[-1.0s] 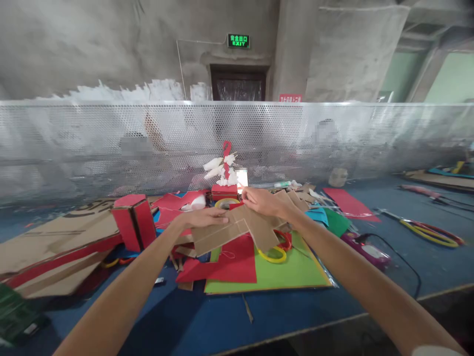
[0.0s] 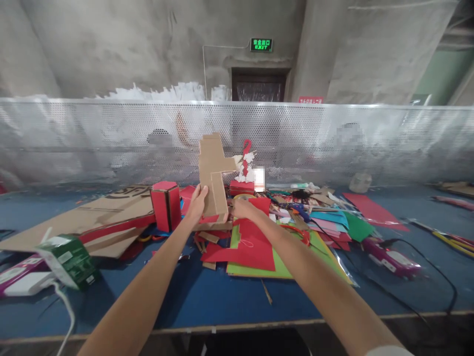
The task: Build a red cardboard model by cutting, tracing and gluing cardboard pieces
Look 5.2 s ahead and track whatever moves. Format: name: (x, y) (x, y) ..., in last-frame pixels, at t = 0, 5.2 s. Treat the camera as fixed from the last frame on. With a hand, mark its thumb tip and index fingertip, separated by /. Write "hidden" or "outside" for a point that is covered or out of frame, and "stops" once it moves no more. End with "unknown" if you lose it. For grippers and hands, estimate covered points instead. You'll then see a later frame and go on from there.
left hand: (210, 186)/(210, 185) (228, 191)/(228, 190)

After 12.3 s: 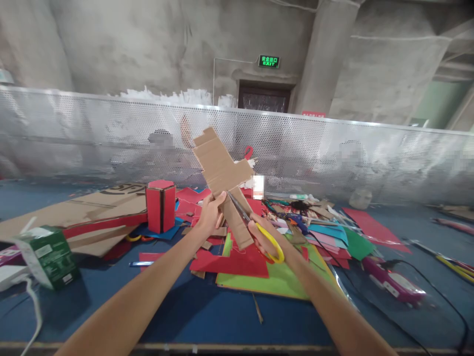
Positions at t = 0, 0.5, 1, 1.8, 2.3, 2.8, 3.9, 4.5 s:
brown cardboard cutout: (224, 180) (219, 182) (238, 198) (238, 201) (237, 201) (237, 200) (236, 201) (230, 198)
left hand: (231, 193)/(229, 194) (215, 187)/(215, 188) (229, 200)/(227, 192) (228, 203)/(228, 194) (226, 205)/(227, 195) (227, 203)/(227, 195) (223, 213)/(225, 194) (221, 208)/(220, 189)

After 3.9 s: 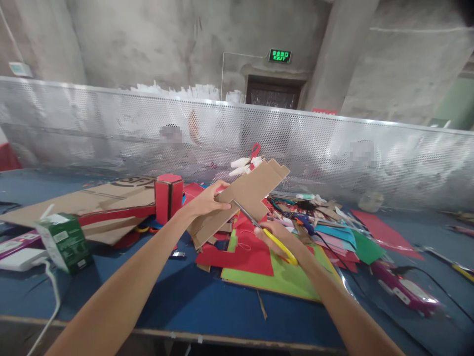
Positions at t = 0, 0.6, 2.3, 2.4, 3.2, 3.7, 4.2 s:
brown cardboard cutout: (243, 198) (236, 195) (238, 179) (243, 179) (246, 176) (250, 180) (254, 180)
scissors with yellow and red handles: (270, 237) (278, 240) (277, 258) stops
left hand: (230, 209)/(231, 190) (227, 205)/(226, 186) (239, 191)/(235, 191) (241, 194)/(239, 194) (242, 189)/(240, 194) (246, 190)/(245, 194) (247, 195)/(248, 195)
right hand: (253, 230)/(264, 241) (260, 237)/(273, 246) (238, 236)/(241, 235) (240, 228)/(237, 223) (239, 229)/(237, 219) (244, 223)/(239, 214) (253, 213)/(250, 222)

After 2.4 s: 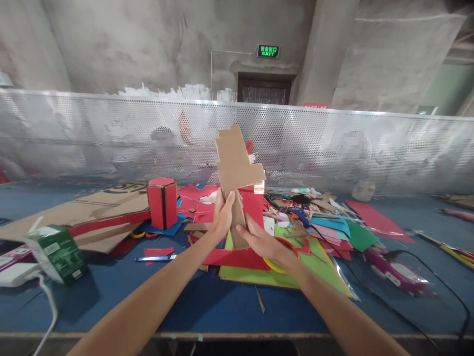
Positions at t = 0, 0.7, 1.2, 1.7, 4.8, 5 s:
brown cardboard cutout: (236, 178) (238, 175) (242, 178) (246, 178) (291, 190) (286, 190)
left hand: (234, 193)/(233, 192) (235, 188)/(233, 192) (238, 189)/(238, 193) (240, 193)/(241, 193) (259, 218)/(263, 209) (258, 218)/(262, 209)
right hand: (235, 227)/(232, 222) (234, 227)/(232, 218) (238, 222)/(234, 213) (247, 211)/(245, 220) unknown

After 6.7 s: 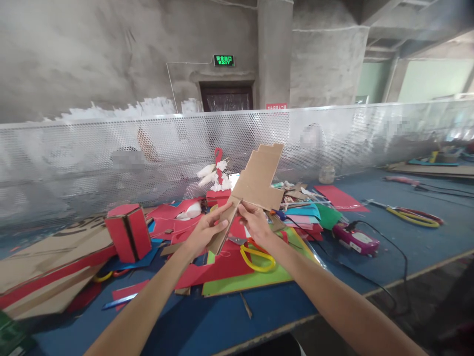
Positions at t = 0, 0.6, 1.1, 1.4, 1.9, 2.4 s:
brown cardboard cutout: (254, 186) (261, 187) (262, 186) (264, 185) (253, 186) (229, 178)
left hand: (229, 222)/(229, 203) (232, 228)/(232, 205) (232, 233)/(233, 208) (232, 229)/(233, 207) (230, 218)/(231, 212) (211, 203)/(211, 196)
right hand: (237, 206)/(234, 204) (245, 198)/(244, 199) (247, 197)/(248, 197) (247, 196)/(247, 196) (235, 207)/(234, 207) (232, 209)/(230, 206)

